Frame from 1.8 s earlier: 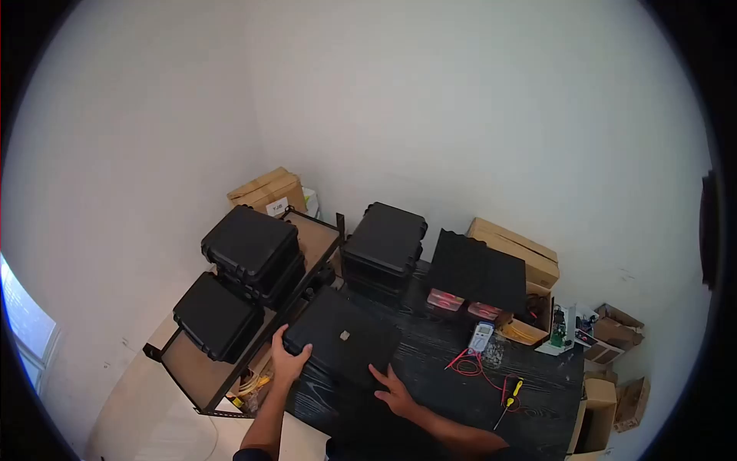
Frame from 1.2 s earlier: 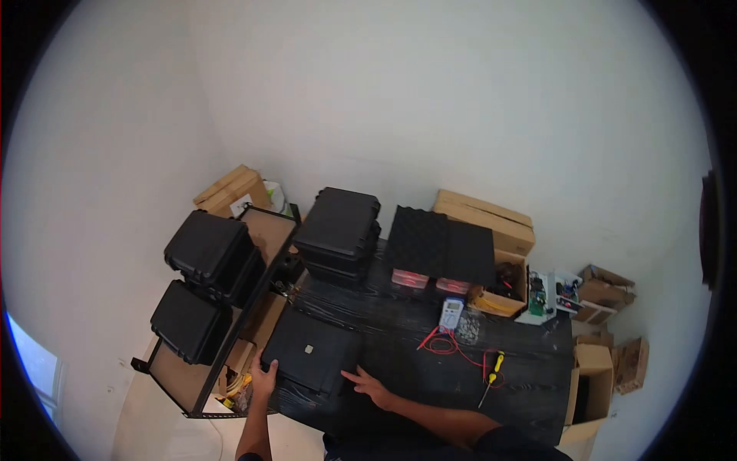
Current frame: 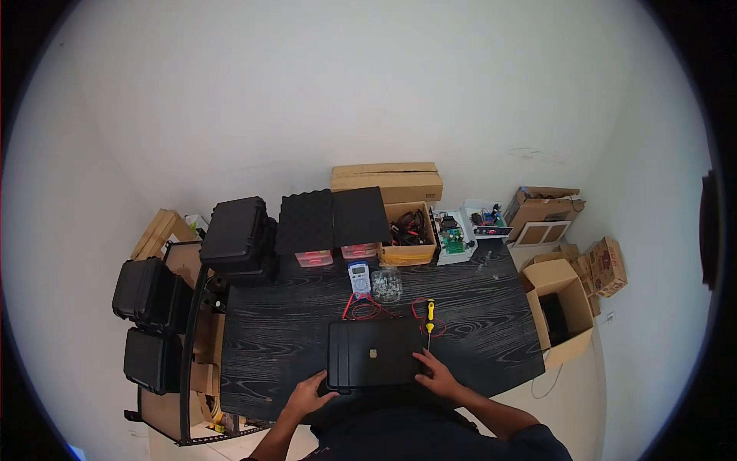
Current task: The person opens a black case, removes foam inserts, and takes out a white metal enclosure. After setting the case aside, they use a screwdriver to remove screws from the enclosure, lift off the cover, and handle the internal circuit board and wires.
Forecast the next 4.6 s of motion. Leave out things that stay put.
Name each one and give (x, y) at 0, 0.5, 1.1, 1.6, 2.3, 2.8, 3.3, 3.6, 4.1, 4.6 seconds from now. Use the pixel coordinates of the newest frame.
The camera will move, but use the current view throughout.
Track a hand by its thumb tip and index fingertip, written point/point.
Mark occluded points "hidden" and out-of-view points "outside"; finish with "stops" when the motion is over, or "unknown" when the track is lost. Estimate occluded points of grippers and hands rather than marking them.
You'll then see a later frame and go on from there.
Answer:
black hard case: (374, 355) (376, 356) (376, 356) (378, 343) (373, 326) stops
black egg-crate foam sheet: hidden hidden hidden hidden (369, 282) (369, 283) (326, 219) (294, 198) (302, 214) (303, 219)
left hand: (338, 396)/(322, 371) (349, 398)/(347, 367) (352, 405)/(350, 369) (325, 302)/(321, 290) (341, 291)/(318, 270) (348, 292)/(324, 257) (290, 235)/(279, 224) (265, 205)/(262, 199) (279, 216)/(276, 212) (286, 219)/(278, 210)
right hand: (416, 379)/(414, 354) (405, 383)/(386, 371) (411, 405)/(388, 375) (416, 321)/(429, 307) (398, 309)/(410, 284) (402, 298)/(408, 282) (407, 317)/(413, 295) (398, 351)/(393, 335) stops

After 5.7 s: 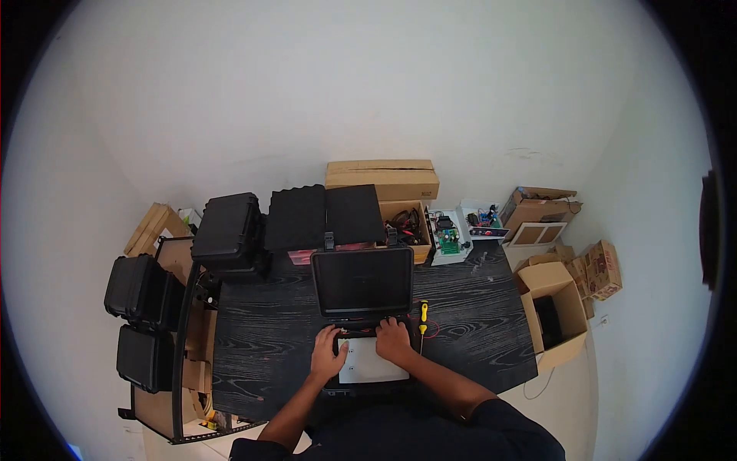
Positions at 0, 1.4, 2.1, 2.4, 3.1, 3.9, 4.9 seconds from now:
black and red cable bundle: (364, 330) (453, 227) (403, 225) (403, 228) (403, 228) (403, 228) hidden
black power cord: hidden hidden hidden hidden (365, 332) (395, 338) (406, 222)
left hand: (345, 345)/(338, 330) (341, 345)/(335, 331) (343, 345)/(338, 332) (343, 348)/(337, 332) (342, 340)/(341, 325) (357, 340)/(340, 315) (351, 367)/(343, 345)
right hand: (380, 339)/(381, 331) (463, 247)/(459, 241) (405, 247)/(409, 236) (415, 247)/(417, 234) (397, 340)/(394, 334) (406, 325)/(393, 320) (420, 190)/(423, 191)

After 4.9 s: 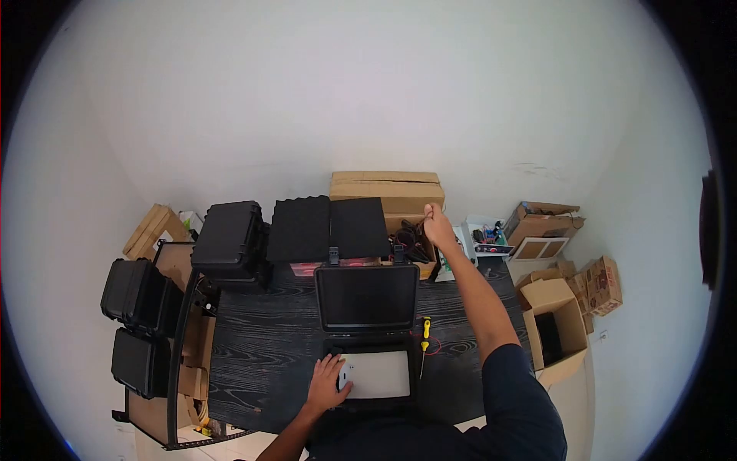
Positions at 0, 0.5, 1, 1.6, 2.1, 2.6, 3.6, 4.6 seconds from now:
coiled thin red and black lead: hidden hidden hidden (370, 364) (397, 357) (457, 253) (432, 179) (418, 242)
left hand: (352, 383)/(344, 361) (334, 386)/(325, 378) (333, 383)/(330, 381) (357, 360)/(358, 361) (372, 364)/(372, 363) (357, 378)/(355, 364) unknown
right hand: (428, 207)/(431, 207) (413, 256)/(404, 241) (443, 259)/(441, 246) (372, 363)/(367, 343) (408, 343)/(404, 337) (469, 237)/(468, 241) (449, 164)/(438, 165) (430, 239)/(432, 240)

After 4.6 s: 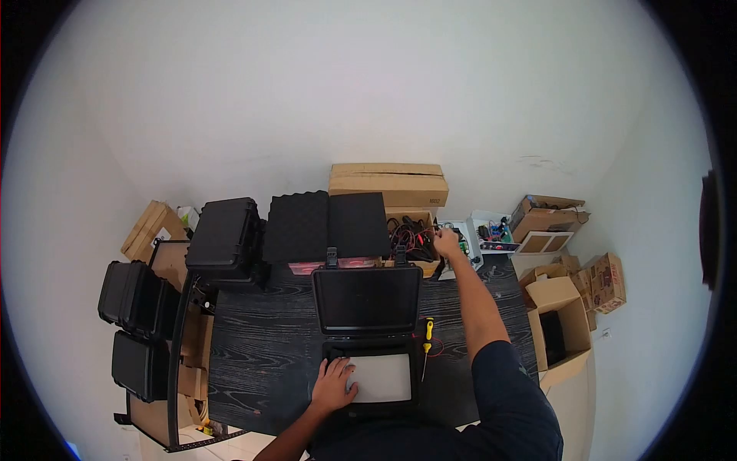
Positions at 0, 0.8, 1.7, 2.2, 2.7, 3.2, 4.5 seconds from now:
white metal enclosure: (377, 378) (377, 378) (375, 377) (410, 368) (467, 375) (462, 379) (462, 379)
black foam frame insert: (372, 375) (372, 375) (372, 375) (372, 375) (372, 375) (372, 375) (510, 311)
left hand: (356, 385)/(353, 367) (352, 383)/(347, 365) (341, 377)/(335, 358) (341, 370)/(332, 351) (345, 363)/(337, 343) (343, 361)/(340, 346) (433, 399)/(438, 373)
right hand: (434, 236)/(436, 236) (443, 263)/(441, 263) (349, 374)/(350, 356) (423, 363)/(426, 335) (450, 377)/(446, 358) (444, 380)/(440, 363) (475, 358)/(492, 325)

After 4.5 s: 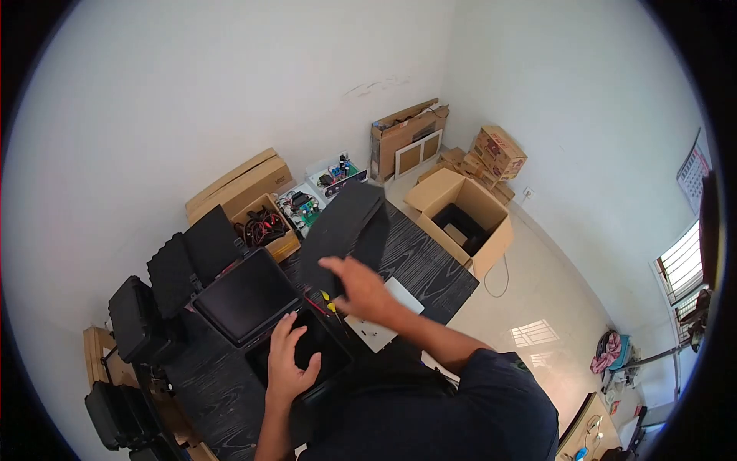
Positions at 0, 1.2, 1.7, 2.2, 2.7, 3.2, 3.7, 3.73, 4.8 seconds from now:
black hard case: (272, 328) (272, 328) (272, 328) (272, 328) (272, 328) (272, 328) (272, 328) (272, 328) (284, 349)
black foam frame insert: (347, 236) (462, 215) stops
flat black foam sheet: (302, 355) (302, 355) (302, 355) (302, 355) (282, 329) (215, 231) (207, 232) (207, 233) (210, 243)
left hand: (318, 354)/(304, 329) (300, 366)/(278, 354) (291, 357)/(267, 348) (282, 353)/(270, 350) (231, 356)/(234, 358) (246, 352)/(233, 343) (277, 369)/(258, 356) (277, 369)/(258, 356) (248, 378)/(243, 364)
right hand: (338, 297)/(323, 260) (442, 229)/(441, 211) (436, 222)/(436, 210) (361, 286)/(356, 281) (307, 346)/(293, 322) (231, 228)/(232, 210) (213, 217)/(212, 207) (214, 218)/(213, 208) (269, 300)/(260, 291)

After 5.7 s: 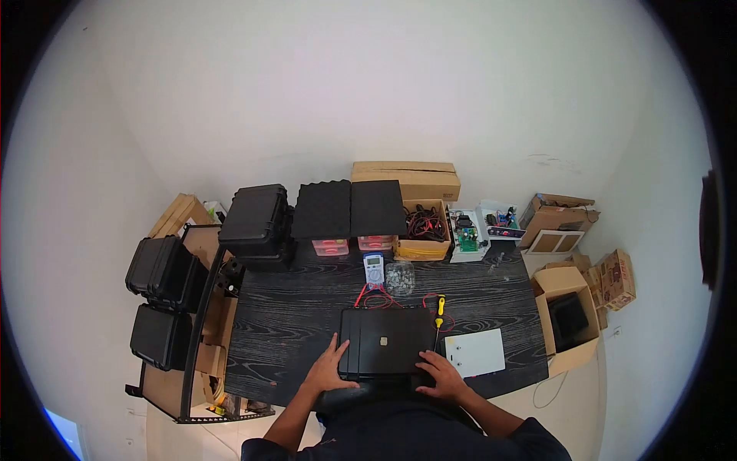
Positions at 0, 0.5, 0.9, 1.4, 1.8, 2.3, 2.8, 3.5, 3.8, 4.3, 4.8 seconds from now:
black hard case: (386, 343) (387, 343) (380, 344) (309, 349) (281, 326) (265, 300) (263, 293) stops
white metal enclosure: (474, 353) (474, 353) (474, 353) (474, 353) (474, 353) (474, 353) (472, 354) (404, 348) (397, 342) stops
left hand: (358, 387)/(347, 340) (358, 387)/(346, 341) (358, 389)/(337, 348) (351, 388)/(326, 358) (318, 363)/(290, 332) (292, 337)/(267, 304) (290, 331)/(264, 296) (366, 340)/(363, 314) (373, 332)/(373, 313) (370, 328)/(376, 317) (370, 327)/(376, 318)
right hand: (416, 392)/(417, 366) (415, 384)/(412, 360) (407, 383)/(415, 344) (356, 384)/(345, 358) (381, 364)/(374, 350) (443, 357)/(443, 334) (470, 381)/(451, 344) (402, 372)/(375, 337) (394, 366)/(371, 333) (413, 323)/(416, 306) (449, 300)/(446, 303)

